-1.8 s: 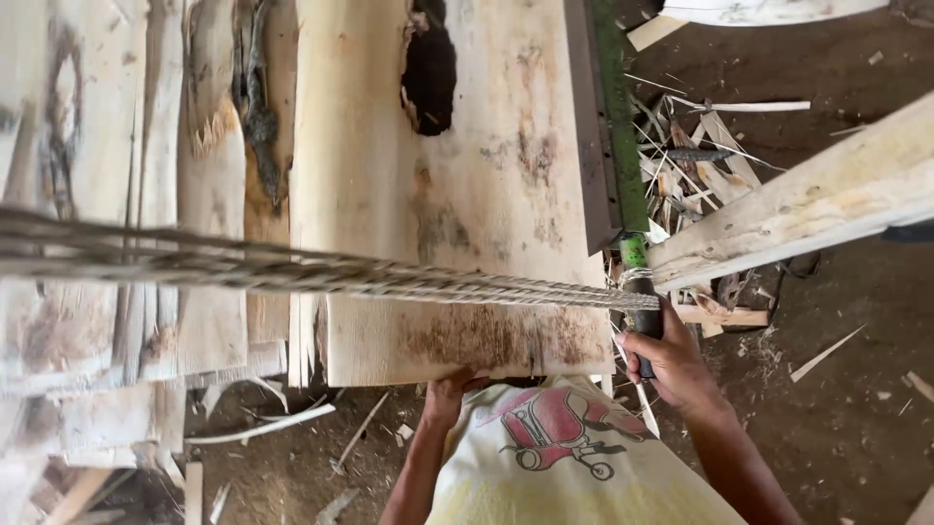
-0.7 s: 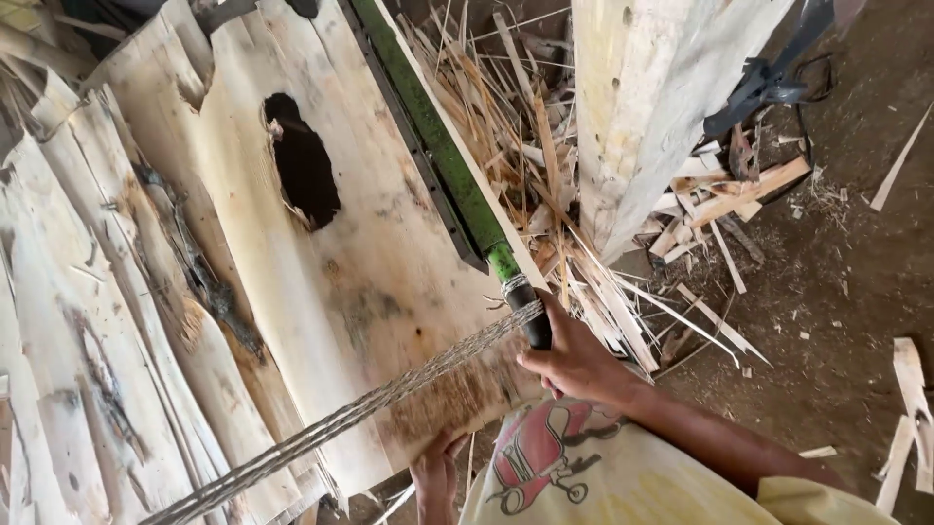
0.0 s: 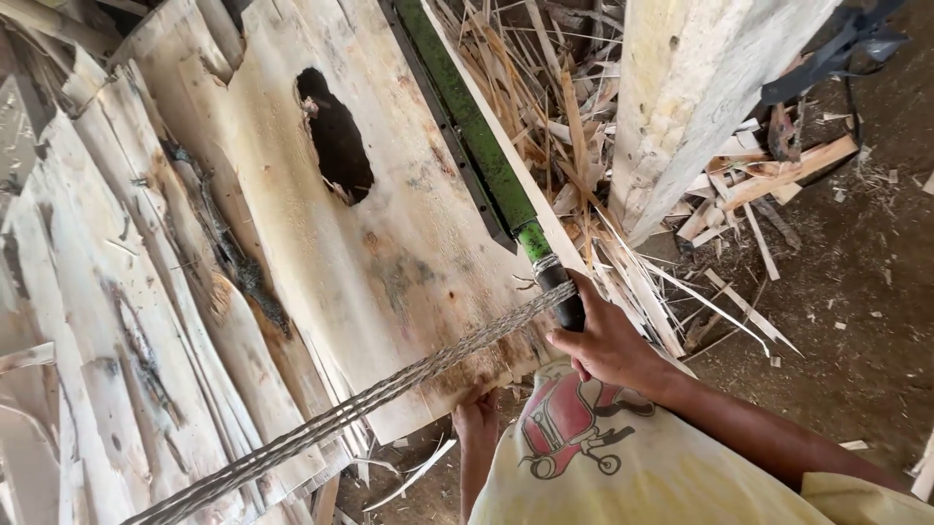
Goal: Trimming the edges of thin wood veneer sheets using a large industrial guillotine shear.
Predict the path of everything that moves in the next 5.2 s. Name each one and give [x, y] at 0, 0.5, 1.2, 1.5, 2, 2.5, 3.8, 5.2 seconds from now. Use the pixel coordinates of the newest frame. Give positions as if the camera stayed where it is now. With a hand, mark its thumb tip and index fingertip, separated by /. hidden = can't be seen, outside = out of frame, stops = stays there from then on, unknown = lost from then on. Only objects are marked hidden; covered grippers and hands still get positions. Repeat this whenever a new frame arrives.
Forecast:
green guillotine blade arm with black handle: [477, 131] [475, 133] [474, 140] [481, 140] [477, 138] [505, 125] [493, 151] [463, 143]
wide veneer sheet with knot hole: [387, 216] [383, 217] [382, 207] [383, 207] [374, 197] [368, 164] [376, 182] [361, 209]
left hand: [474, 380]/[476, 380] [466, 390]/[466, 384] [466, 369]/[463, 362] [468, 374]/[466, 367] [465, 370]/[463, 359] [463, 321]/[466, 325] [460, 329]/[467, 325] [449, 356]/[458, 357]
right hand: [554, 336]/[559, 276] [551, 338]/[557, 271] [550, 335]/[557, 272] [551, 334]/[563, 277] [556, 328]/[564, 284] [587, 318]/[593, 278] [574, 332]/[582, 286] [557, 353]/[556, 308]

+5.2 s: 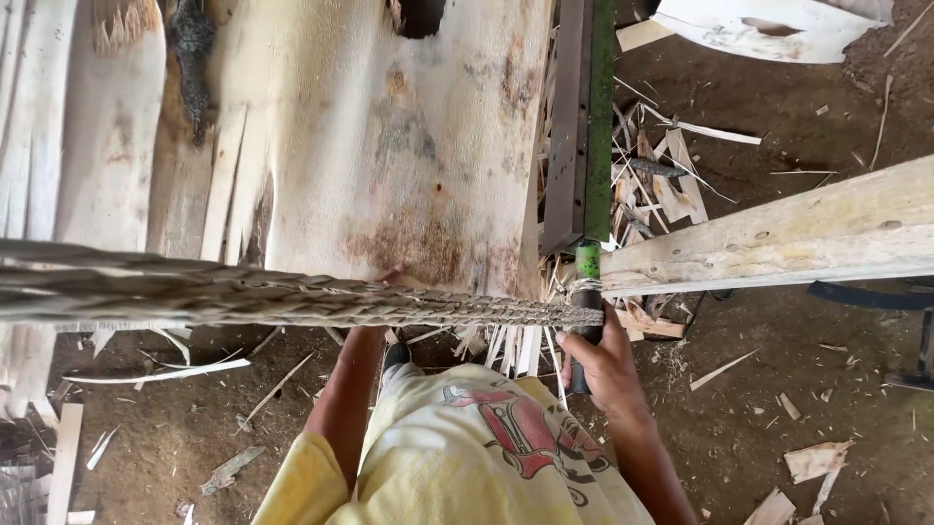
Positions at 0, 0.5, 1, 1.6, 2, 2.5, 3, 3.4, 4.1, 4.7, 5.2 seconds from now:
green guillotine blade arm with black handle: [594, 109] [610, 110] [598, 81] [598, 81] [598, 81] [598, 81] [598, 81] [598, 81] [611, 111] [599, 113] [607, 122]
wide veneer sheet with knot hole: [416, 80] [436, 87] [441, 115] [426, 87] [434, 89] [434, 89] [434, 89] [434, 89] [436, 94] [423, 92] [433, 89]
long narrow veneer strip: hidden hidden hidden [578, 184] [649, 143] [644, 49] [384, 67] [254, 59] [214, 3] stops
left hand: [391, 277]/[399, 283] [398, 322]/[404, 322] [394, 292]/[407, 293] [398, 293]/[405, 288] [448, 317]/[454, 318] [535, 189]/[540, 174] [434, 188]/[439, 196] [269, 199]/[281, 183] [413, 299]/[423, 309] [391, 324]/[386, 315] [402, 325]/[402, 310]
right hand: [559, 336]/[572, 299] [572, 313]/[581, 283] [535, 284]/[529, 289] [552, 303]/[564, 297] [599, 316]/[624, 300] [602, 244]/[676, 197] [552, 209]/[568, 173] [622, 227]/[634, 209] [569, 314]/[581, 277] [560, 329]/[583, 279] [573, 342]/[592, 287]

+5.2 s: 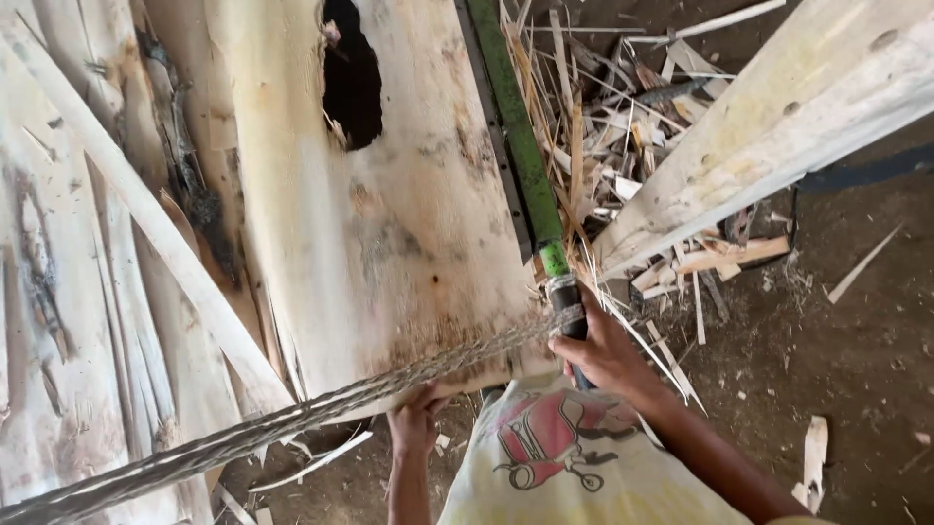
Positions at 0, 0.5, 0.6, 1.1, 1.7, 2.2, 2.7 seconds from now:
green guillotine blade arm with black handle: [514, 128] [505, 132] [504, 133] [511, 130] [503, 134] [507, 143] [517, 149]
wide veneer sheet with knot hole: [379, 168] [378, 155] [377, 148] [386, 138] [386, 141] [391, 144] [399, 145]
left hand: [428, 377]/[423, 363] [419, 338]/[424, 331] [418, 331]/[425, 326] [429, 320]/[433, 321] [449, 310]/[452, 309] [454, 303]/[457, 300] [458, 306]/[459, 304]

